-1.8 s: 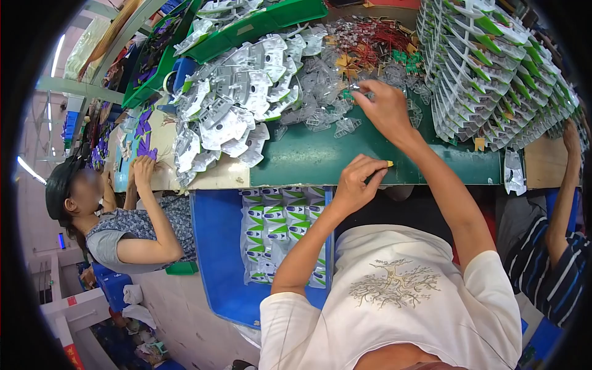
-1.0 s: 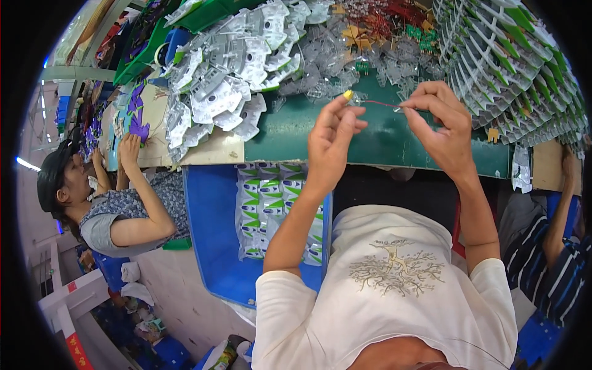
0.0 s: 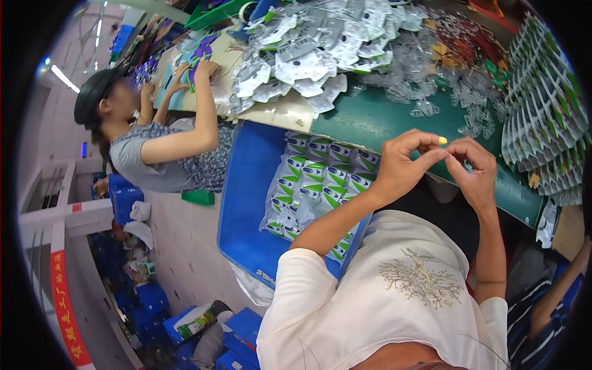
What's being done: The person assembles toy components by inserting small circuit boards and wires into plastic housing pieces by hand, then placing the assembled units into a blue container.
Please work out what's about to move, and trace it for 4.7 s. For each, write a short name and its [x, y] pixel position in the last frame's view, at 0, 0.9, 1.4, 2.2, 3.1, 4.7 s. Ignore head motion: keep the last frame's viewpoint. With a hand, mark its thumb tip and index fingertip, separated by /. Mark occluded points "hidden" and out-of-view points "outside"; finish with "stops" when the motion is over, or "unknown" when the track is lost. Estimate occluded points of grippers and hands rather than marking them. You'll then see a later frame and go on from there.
red LED wire with small circuit board: [446, 152] [454, 160] [455, 175] [461, 167] hidden [448, 185]
white and gray plastic housing: hidden hidden [244, 73] [448, 162] [452, 172] [462, 176]
clear plastic insert: [425, 109] [425, 109] [425, 109] [425, 109] [432, 110] [454, 155]
left hand: [439, 154]/[437, 139] [263, 87]/[260, 76] [257, 91]/[250, 76] [432, 193]/[440, 183] [419, 131]/[429, 118] [440, 172]/[465, 150]
right hand: [447, 156]/[448, 154] [445, 158]/[447, 157] [447, 161]/[448, 162] [464, 172]/[466, 168] [458, 183]/[454, 172] [456, 201]/[455, 193]

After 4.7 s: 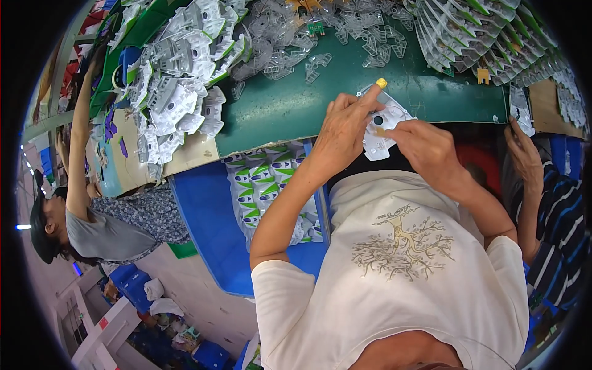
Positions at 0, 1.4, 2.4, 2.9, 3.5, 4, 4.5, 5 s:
red LED wire with small circuit board: hidden hidden [356, 48] [378, 102] [369, 104] [372, 99] [366, 112] [388, 93]
white and gray plastic housing: [381, 122] [522, 110] [524, 114] [524, 114] hidden hidden hidden hidden
white and gray plastic housing: hidden hidden hidden hidden [152, 169] [152, 169] [146, 154] [349, 119]
left hand: [367, 121]/[380, 84] [369, 115]/[374, 101] [352, 102]/[350, 90] [347, 96]/[346, 81] [363, 111]/[356, 102] [194, 151]/[182, 147] [151, 162]/[146, 153] [348, 158]/[352, 146]
right hand: [400, 143]/[392, 136] [517, 126]/[521, 120] [366, 56]/[364, 57] [409, 113]/[404, 113] [373, 111]/[370, 108] [364, 95]/[363, 94] [366, 114]/[369, 115] [393, 97]/[392, 92]

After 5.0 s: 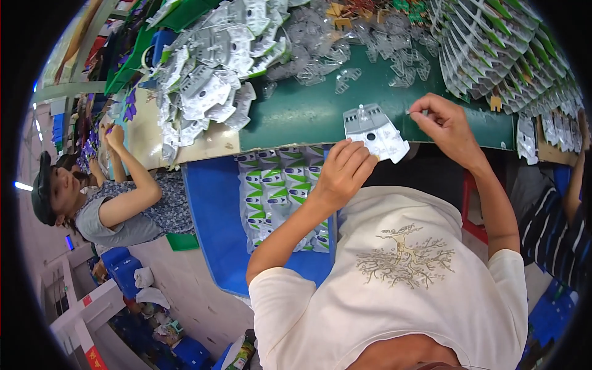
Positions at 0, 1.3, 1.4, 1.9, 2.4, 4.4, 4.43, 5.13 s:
red LED wire with small circuit board: [411, 113] [447, 115] [448, 115] hidden hidden hidden hidden hidden
white and gray plastic housing: [374, 132] [388, 136] [390, 136] [391, 136] [398, 136] [536, 146] stops
clear plastic insert: [347, 80] [359, 101] [383, 111] [385, 116] [389, 112] hidden hidden hidden
left hand: [367, 169]/[372, 158] [346, 127]/[356, 111] [367, 134]/[374, 123] [375, 139]/[381, 128] [378, 133]/[400, 104] [378, 120]/[380, 108] [379, 121]/[380, 111] [384, 127]/[387, 120]
right hand: [415, 118]/[415, 113] [408, 134]/[396, 125] [407, 134]/[395, 125] [404, 128]/[406, 118] [422, 132]/[414, 127] [435, 106]/[435, 97] [424, 89]/[423, 80] outside

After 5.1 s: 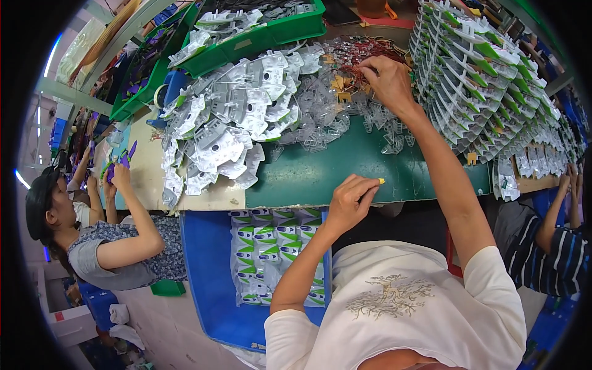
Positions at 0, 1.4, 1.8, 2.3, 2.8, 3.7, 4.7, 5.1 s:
red LED wire with small circuit board: [352, 68] [368, 160] [374, 168] [352, 181] [361, 159] [383, 178] hidden hidden
white and gray plastic housing: hidden hidden hidden hidden hidden [356, 190] [371, 195] [376, 196]
clear plastic insert: hidden hidden hidden hidden hidden hidden [329, 145] [366, 176]
left hand: [374, 190]/[377, 183] [360, 164]/[356, 152] [368, 174]/[361, 164] [349, 188]/[345, 176] [225, 122]/[217, 108] [354, 214]/[359, 203] [325, 153]/[332, 143] [357, 196]/[364, 187]
right hand: [363, 66]/[364, 60] [377, 167]/[375, 159] [375, 174]/[374, 170] [356, 188]/[353, 184] [360, 167]/[361, 166] [390, 182]/[390, 178] [387, 192]/[378, 187] [385, 192]/[377, 187]

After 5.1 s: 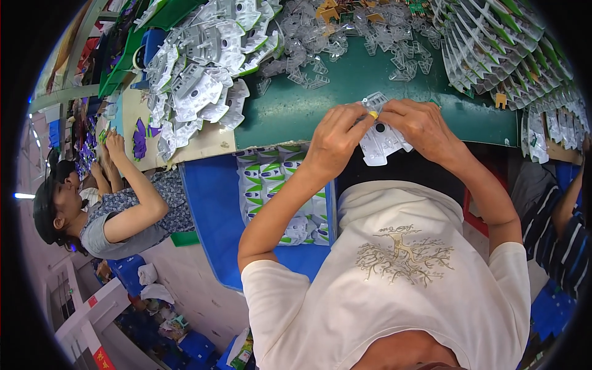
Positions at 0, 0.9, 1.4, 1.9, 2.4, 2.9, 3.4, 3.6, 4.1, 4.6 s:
white and gray plastic housing: [381, 130] [385, 132] [384, 131] [393, 132] [530, 149] [543, 143] stops
left hand: [362, 128]/[370, 118] [371, 128]/[385, 94] [372, 128]/[384, 92] [370, 126]/[384, 93] [384, 120]/[391, 97] [373, 114]/[373, 103] [374, 117]/[372, 109] stops
right hand: [395, 126]/[386, 118] [398, 137]/[402, 120] [398, 152]/[391, 143] [419, 136]/[421, 125] [539, 173]/[541, 171] [540, 159]/[542, 156] outside outside outside outside

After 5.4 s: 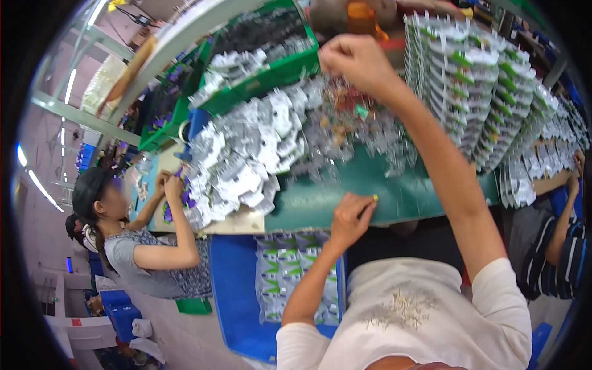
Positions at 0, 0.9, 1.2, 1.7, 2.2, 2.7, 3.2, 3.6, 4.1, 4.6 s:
red LED wire with small circuit board: hidden [375, 163] [376, 170] [379, 171] [383, 193] [395, 173] [393, 187] [390, 199] hidden hidden
white and gray plastic housing: hidden hidden hidden hidden hidden [197, 175] [206, 140] [365, 214] stops
tangle of red wires and circuit boards: [346, 104] [366, 100] stops
left hand: [374, 203]/[373, 199] [360, 170]/[356, 153] [366, 174]/[363, 163] [373, 175]/[365, 166] [379, 196]/[383, 181] [209, 180]/[200, 169] [211, 146]/[206, 141] [365, 237]/[368, 226] [357, 214]/[354, 206] [320, 165]/[320, 159]
right hand: [326, 53]/[325, 56] [383, 166]/[382, 161] [386, 174]/[385, 169] [383, 176]/[383, 172] [386, 197]/[380, 193] [400, 171]/[402, 173] [394, 188]/[396, 189] [396, 203]/[396, 199] [383, 213]/[380, 211] [385, 211]/[375, 206]

